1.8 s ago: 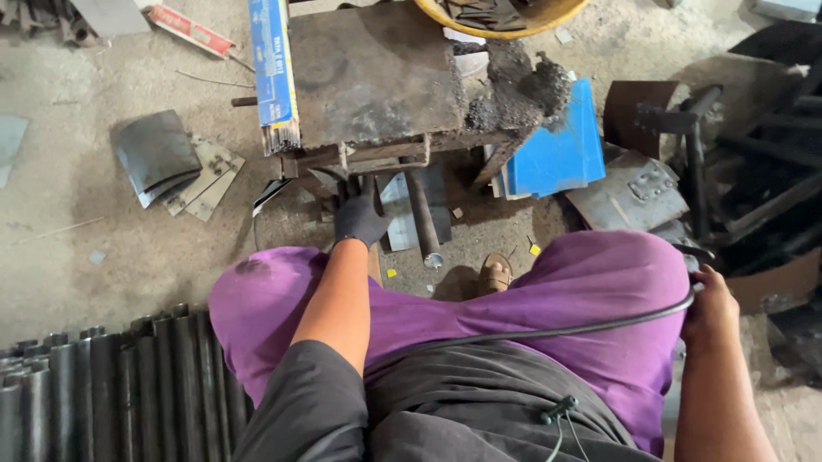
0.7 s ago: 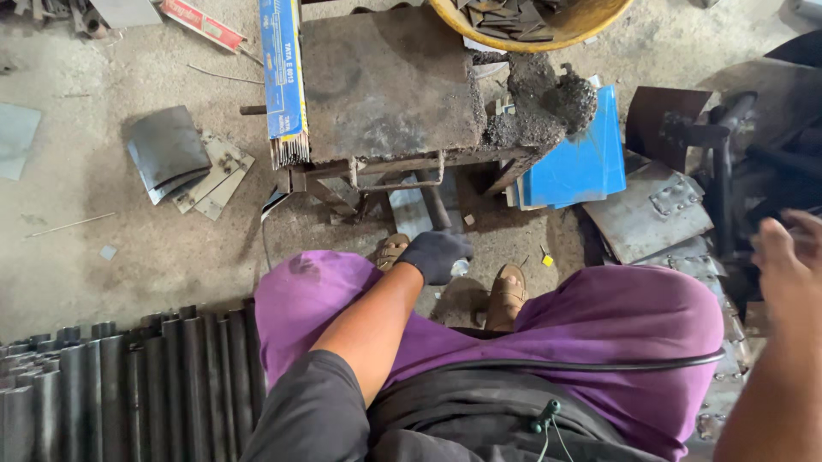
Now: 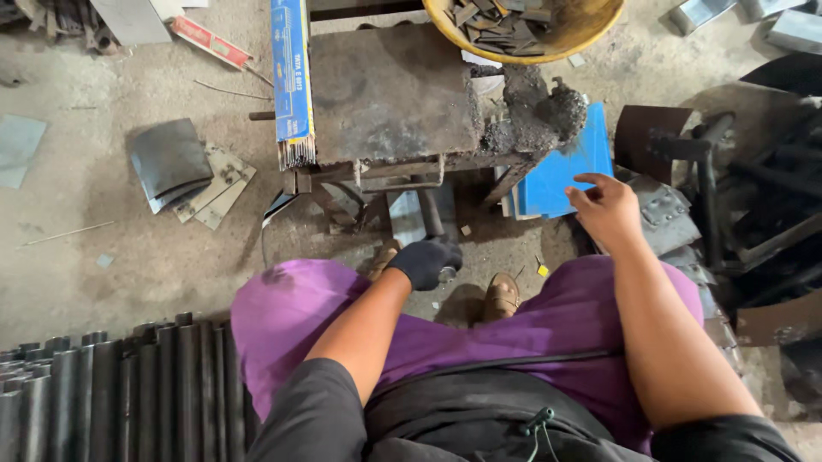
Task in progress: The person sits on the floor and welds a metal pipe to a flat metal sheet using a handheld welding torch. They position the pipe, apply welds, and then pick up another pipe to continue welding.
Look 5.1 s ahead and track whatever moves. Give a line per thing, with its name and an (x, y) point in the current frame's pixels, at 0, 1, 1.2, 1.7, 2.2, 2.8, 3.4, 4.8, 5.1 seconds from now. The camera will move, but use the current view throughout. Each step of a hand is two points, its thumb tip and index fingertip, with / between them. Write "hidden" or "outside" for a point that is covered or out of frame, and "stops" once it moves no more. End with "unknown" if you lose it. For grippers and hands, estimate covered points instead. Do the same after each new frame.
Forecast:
left hand: (438, 273)/(456, 269) (396, 246)/(397, 195) (402, 250)/(404, 199) (390, 233)/(380, 192) (430, 229)/(433, 245) (450, 248)/(449, 254) (473, 301)/(483, 256) (375, 227)/(336, 193) (364, 220)/(317, 186)
right hand: (568, 192)/(577, 180) (556, 192)/(564, 178) (554, 191)/(564, 178) (552, 192)/(560, 178) (550, 195)/(557, 182) (550, 198)/(557, 185) (549, 200)/(556, 187) stops

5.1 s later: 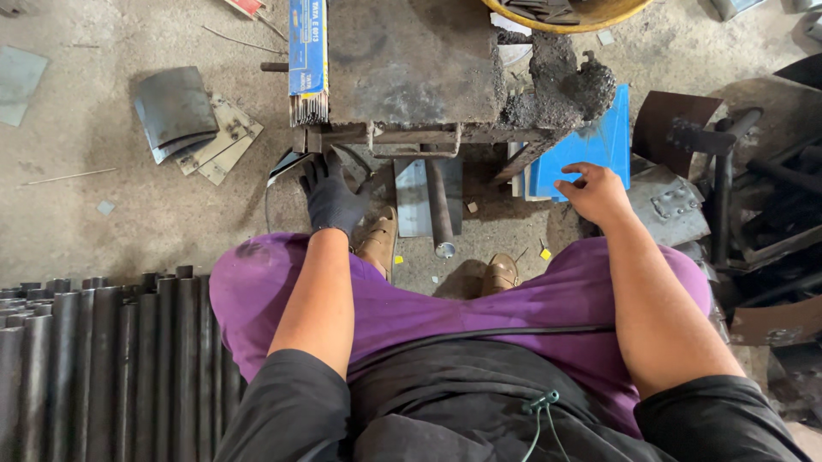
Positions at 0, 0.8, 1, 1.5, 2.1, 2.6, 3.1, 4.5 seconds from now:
metal pipe with welded sheet: (438, 204) (438, 191) (437, 185) (433, 189) (460, 200) (460, 200) (460, 200) (447, 192)
left hand: (372, 186)/(329, 146) (444, 244)/(460, 240) (455, 240)/(467, 237) (442, 248)/(459, 241) (412, 222)/(409, 169) (470, 263)/(482, 204) (474, 308)/(492, 275) (450, 237)/(463, 218)
right hand: (557, 186)/(566, 171) (562, 195)/(568, 175) (565, 204)/(570, 181) (565, 203)/(570, 181) (562, 193)/(566, 171) (563, 195)/(568, 175) (564, 193)/(569, 174) (583, 207)/(590, 191)

